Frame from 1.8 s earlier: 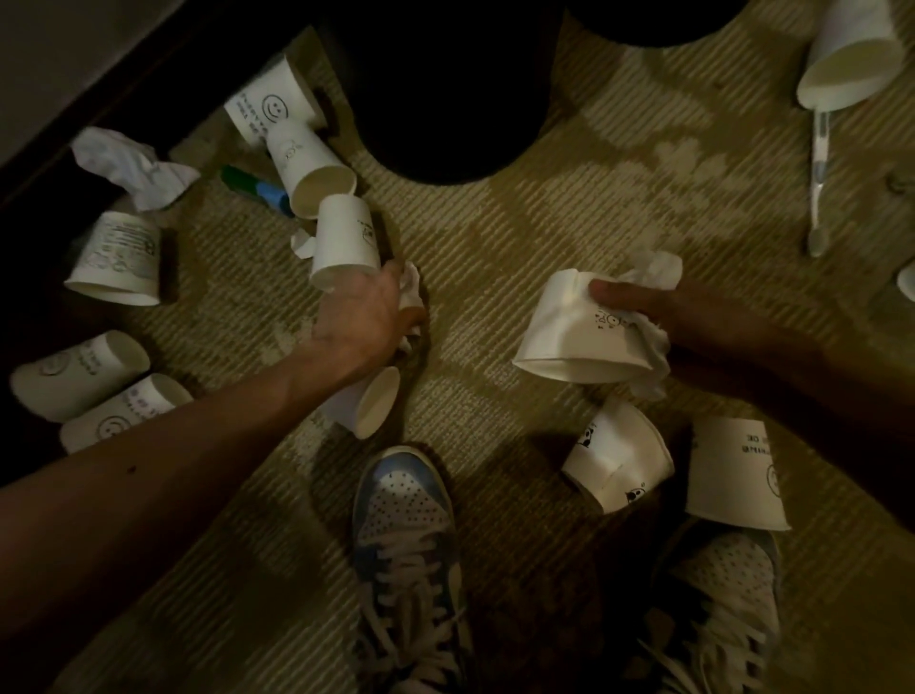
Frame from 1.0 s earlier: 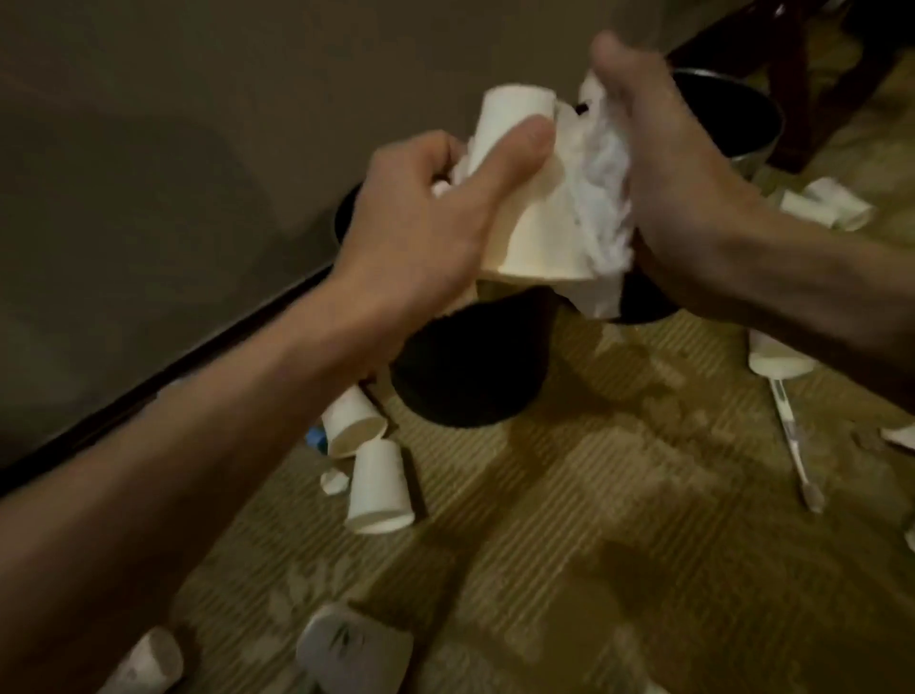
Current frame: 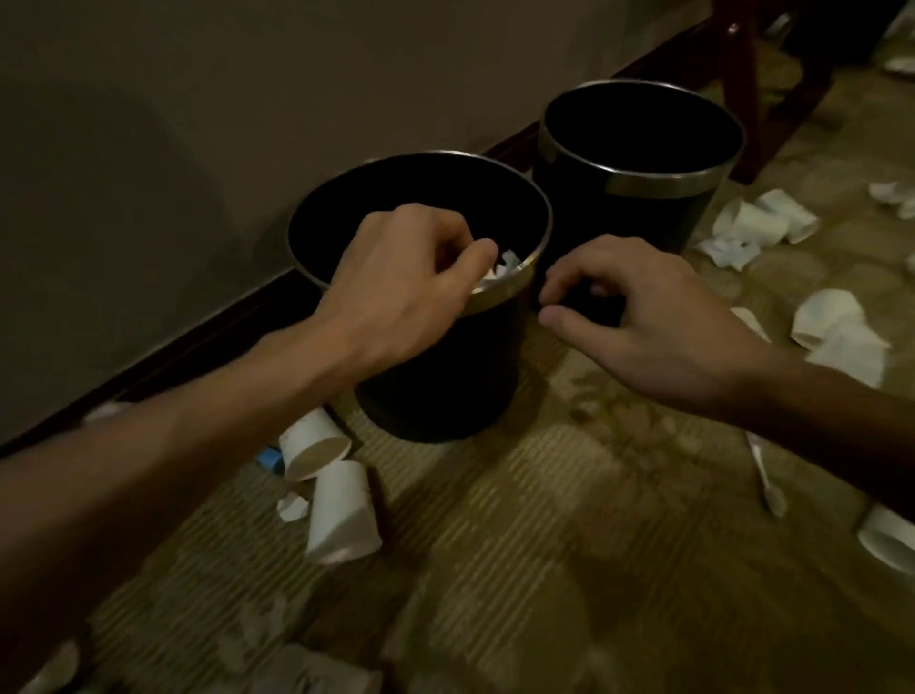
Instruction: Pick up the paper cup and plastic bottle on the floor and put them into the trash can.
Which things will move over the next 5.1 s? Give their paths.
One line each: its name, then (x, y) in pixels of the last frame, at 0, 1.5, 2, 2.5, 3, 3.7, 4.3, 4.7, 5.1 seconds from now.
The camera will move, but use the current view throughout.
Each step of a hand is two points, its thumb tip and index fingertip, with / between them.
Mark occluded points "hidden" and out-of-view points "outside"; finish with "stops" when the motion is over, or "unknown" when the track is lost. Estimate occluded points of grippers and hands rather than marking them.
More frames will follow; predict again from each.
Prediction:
squashed smiley paper cup: hidden outside outside outside outside hidden (378, 239) hidden hidden
crushed panda paper cup: outside outside outside outside outside (489, 292) (492, 181) (465, 246) hidden
crumpled brown wrapper: hidden outside outside outside outside (750, 552) (498, 259) hidden hidden
left hand: (497, 235)/(481, 274) outside/(755, 679) outside/(706, 693) outside outside (418, 225)/(399, 292) (458, 141)/(458, 159) (438, 186)/(446, 235) (310, 502)/(310, 512)
right hand: (537, 314)/(533, 303) outside outside outside outside (438, 292)/(425, 315) (479, 115)/(466, 193) (443, 169)/(451, 239) (331, 543)/(344, 529)

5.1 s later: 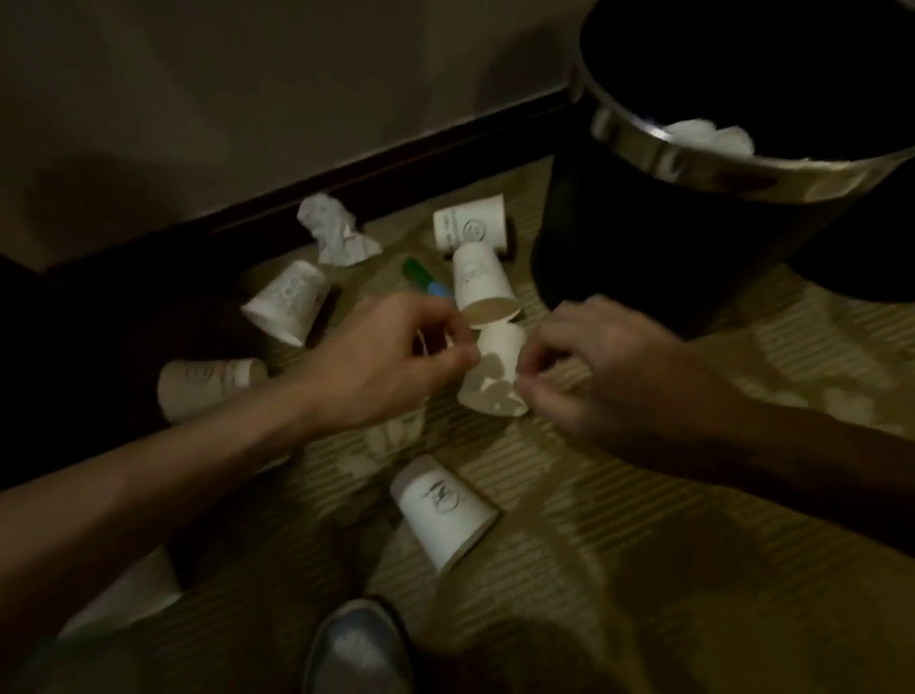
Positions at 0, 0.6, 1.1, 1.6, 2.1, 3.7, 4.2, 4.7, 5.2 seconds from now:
paper cup with small dark drawing: (443, 511) (434, 535) (491, 449) (547, 458) (554, 374) (565, 314) (734, 195) outside outside
mostly plain white paper cup: (496, 369) (496, 369) (496, 369) (501, 380) (488, 411) (476, 347) (605, 240) (837, 47) outside
paper cup with outline cartoon: (485, 283) (485, 283) (485, 283) (485, 283) (485, 283) (452, 289) outside (647, 108) (663, 113)
left hand: (485, 346)/(475, 358) (438, 481)/(429, 493) (441, 334)/(444, 386) (525, 378)/(496, 383) (489, 380)/(497, 397) (412, 266)/(408, 284) outside (673, 2)/(638, 47) outside
right hand: (508, 387)/(515, 382) (397, 553)/(415, 509) (452, 449)/(457, 422) (515, 458)/(508, 438) (540, 351)/(519, 356) (547, 275)/(506, 294) unknown

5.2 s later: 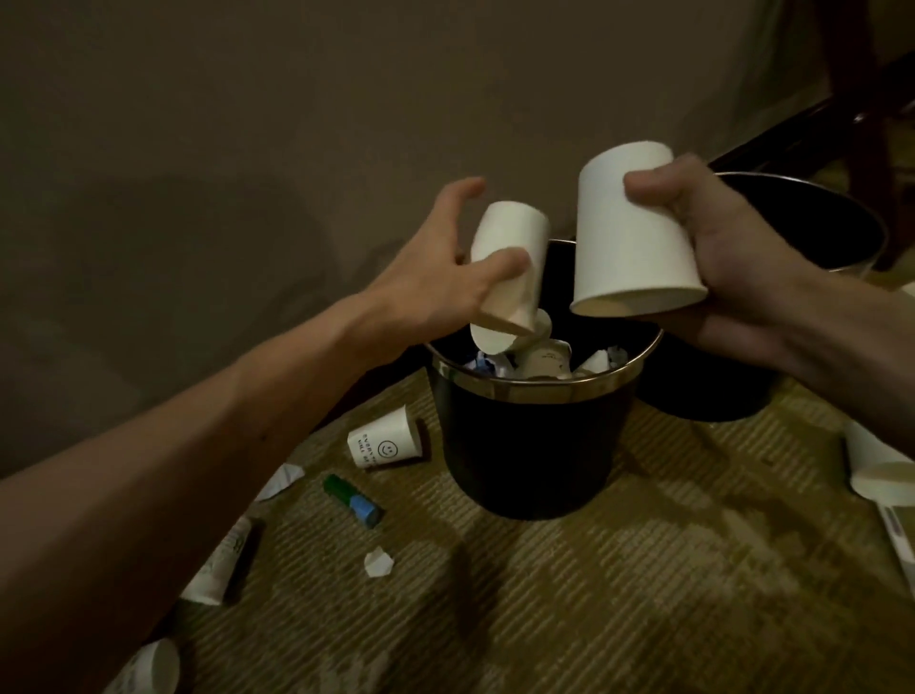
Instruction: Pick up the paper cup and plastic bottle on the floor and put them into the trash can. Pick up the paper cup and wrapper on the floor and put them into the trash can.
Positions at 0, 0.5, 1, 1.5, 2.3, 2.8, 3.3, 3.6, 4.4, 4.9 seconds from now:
paper cup with small dark drawing: (635, 232) (584, 278) (563, 330) (598, 321) stops
mostly plain white paper cup: (508, 268) (513, 348) hidden hidden hidden hidden hidden hidden hidden hidden
tiny white paper scrap: (377, 562) (377, 562) (377, 562) (377, 562) (375, 548) (390, 519) (389, 503) hidden hidden hidden
green gum container with blue cap: (352, 499) (352, 499) (352, 499) (352, 499) (352, 499) (363, 504) (366, 501) (353, 497) (384, 479) (407, 477)
crumpled white tissue: (280, 479) (280, 479) (280, 479) (280, 479) (280, 479) (280, 479) (280, 479) (246, 457) (353, 498) (388, 485)
left hand: (527, 250)/(490, 174) (534, 224)/(541, 224) (563, 341)/(560, 335) (397, 422)/(390, 438) (378, 553)/(368, 566) (356, 507)/(367, 479) (360, 490)/(343, 497) (290, 469)/(268, 429) (363, 478)/(351, 478) (359, 424)/(356, 409)
right hand: (625, 187)/(581, 216) (576, 256)/(622, 217) (560, 353)/(569, 313) (403, 497)/(423, 496) (364, 584)/(363, 546) (386, 506)/(378, 518) (371, 473)/(366, 487) (346, 478)/(354, 481) (374, 458)/(360, 464) (383, 448)/(381, 461)

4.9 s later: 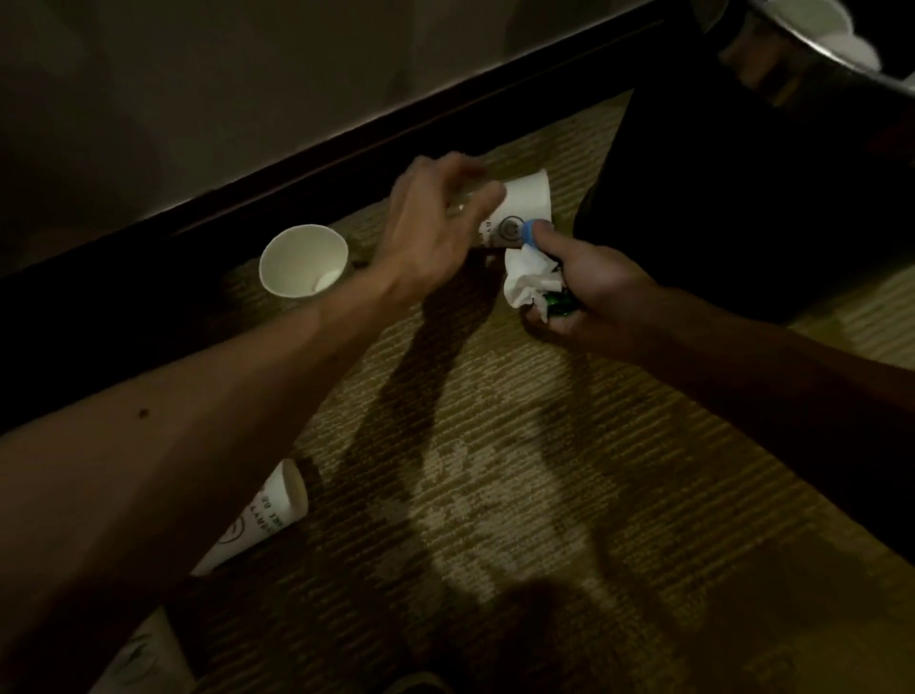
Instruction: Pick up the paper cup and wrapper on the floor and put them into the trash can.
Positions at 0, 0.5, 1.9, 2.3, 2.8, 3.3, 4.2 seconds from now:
smiley paper cup: (515, 209) (532, 229) outside stops
green gum container with blue cap: (546, 275) (581, 291) outside outside hidden hidden hidden
crumpled white tissue: (530, 280) (566, 307) outside hidden hidden hidden hidden
smiley paper cup: (257, 515) (257, 515) (257, 515) (257, 515) (257, 515) (257, 515) (318, 608)
paper cup with cartoon and caption: (146, 658) (146, 658) (146, 658) (146, 658) (146, 658) (123, 678) outside
left hand: (498, 187)/(486, 167) (532, 269)/(521, 210) unknown
right hand: (526, 230)/(509, 248) (562, 248)/(541, 272) unknown

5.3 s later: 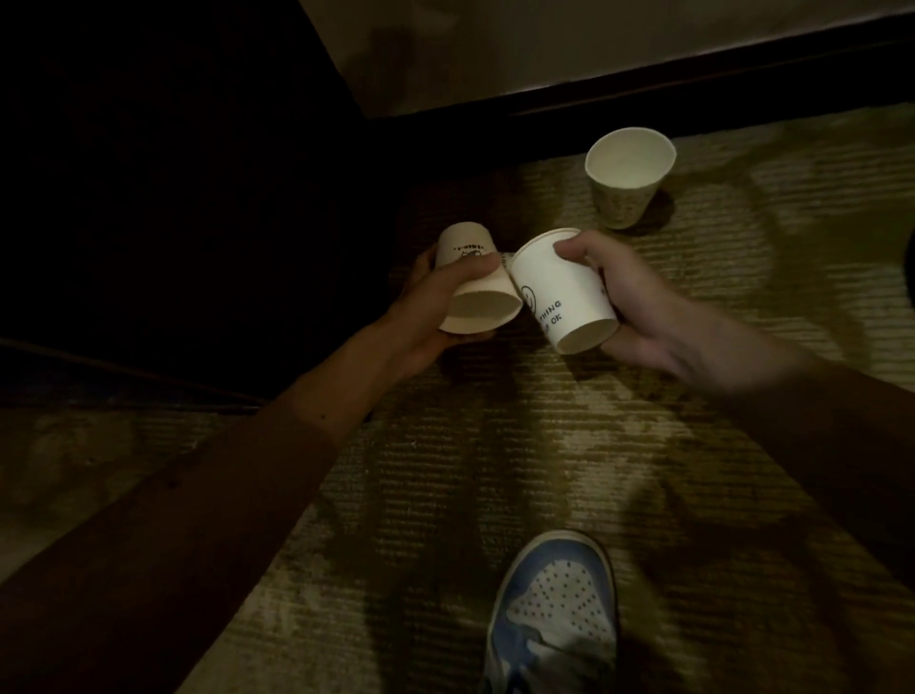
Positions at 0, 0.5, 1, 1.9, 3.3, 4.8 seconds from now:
paper cup with doodles and text: (628, 176) (628, 176) (628, 176) (628, 176) hidden (635, 208)
smiley paper cup: (506, 266) (599, 263) hidden hidden outside hidden
smiley paper cup: (563, 289) (673, 243) hidden hidden hidden hidden
paper cup with cartoon and caption: (475, 278) (552, 230) hidden hidden hidden outside
left hand: (497, 264)/(463, 250) (589, 227)/(538, 206) unknown
right hand: (555, 247)/(536, 257) (671, 179)/(633, 195) unknown

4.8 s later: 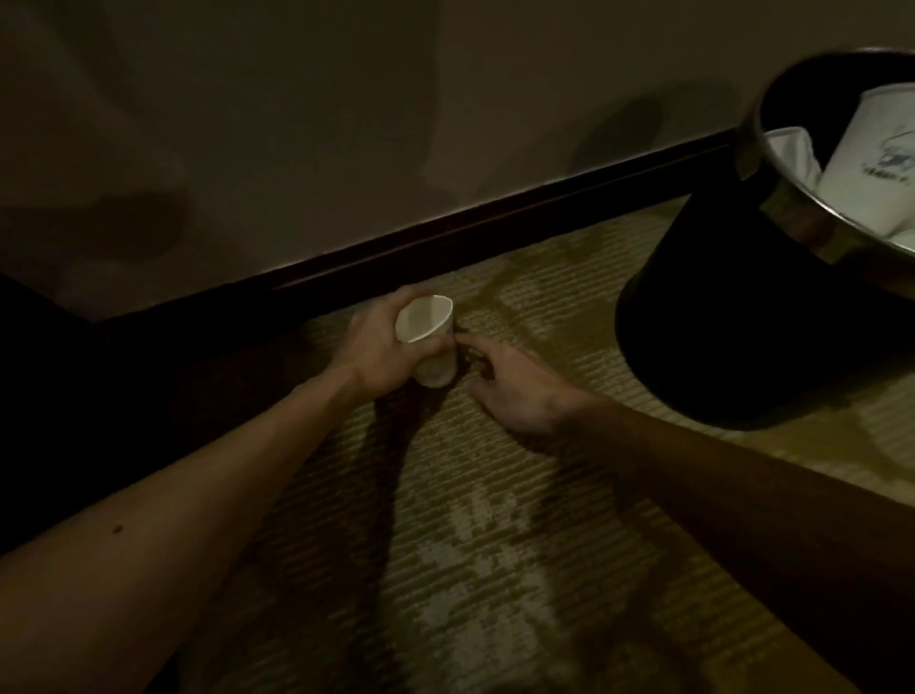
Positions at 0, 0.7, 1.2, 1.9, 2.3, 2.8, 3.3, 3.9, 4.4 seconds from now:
paper cup with doodles and text: (427, 339) outside outside outside outside outside outside outside outside
left hand: (453, 338)/(438, 291) outside unknown
right hand: (467, 377)/(449, 325) outside outside outside outside outside outside outside outside

